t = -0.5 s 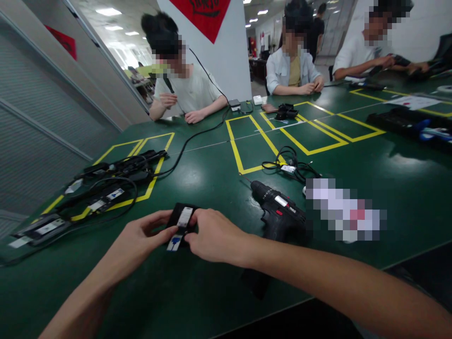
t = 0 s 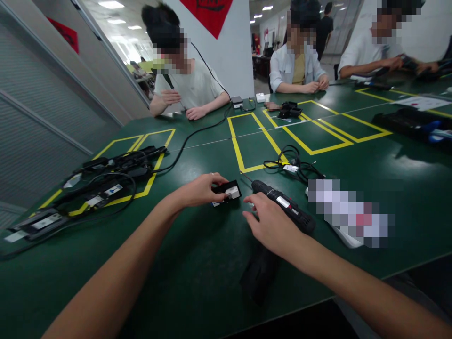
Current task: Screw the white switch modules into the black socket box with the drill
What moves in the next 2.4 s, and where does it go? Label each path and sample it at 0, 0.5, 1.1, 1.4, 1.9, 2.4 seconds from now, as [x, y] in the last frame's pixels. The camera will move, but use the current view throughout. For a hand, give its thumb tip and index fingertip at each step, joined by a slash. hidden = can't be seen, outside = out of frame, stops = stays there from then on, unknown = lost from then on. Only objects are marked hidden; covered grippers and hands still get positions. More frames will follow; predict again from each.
black cordless drill: [280, 217] [280, 217] [280, 217] [282, 219] [307, 232] [322, 253]
left hand: [227, 196]/[232, 188] [228, 195]/[235, 185] [242, 195]/[240, 184] [285, 265]/[271, 217] [314, 310]/[292, 226] [228, 207]/[222, 182]
right hand: [244, 211]/[243, 202] [229, 193]/[230, 183] [247, 183]/[244, 168] [293, 210]/[288, 204] [298, 237]/[280, 230] [311, 253]/[292, 245]

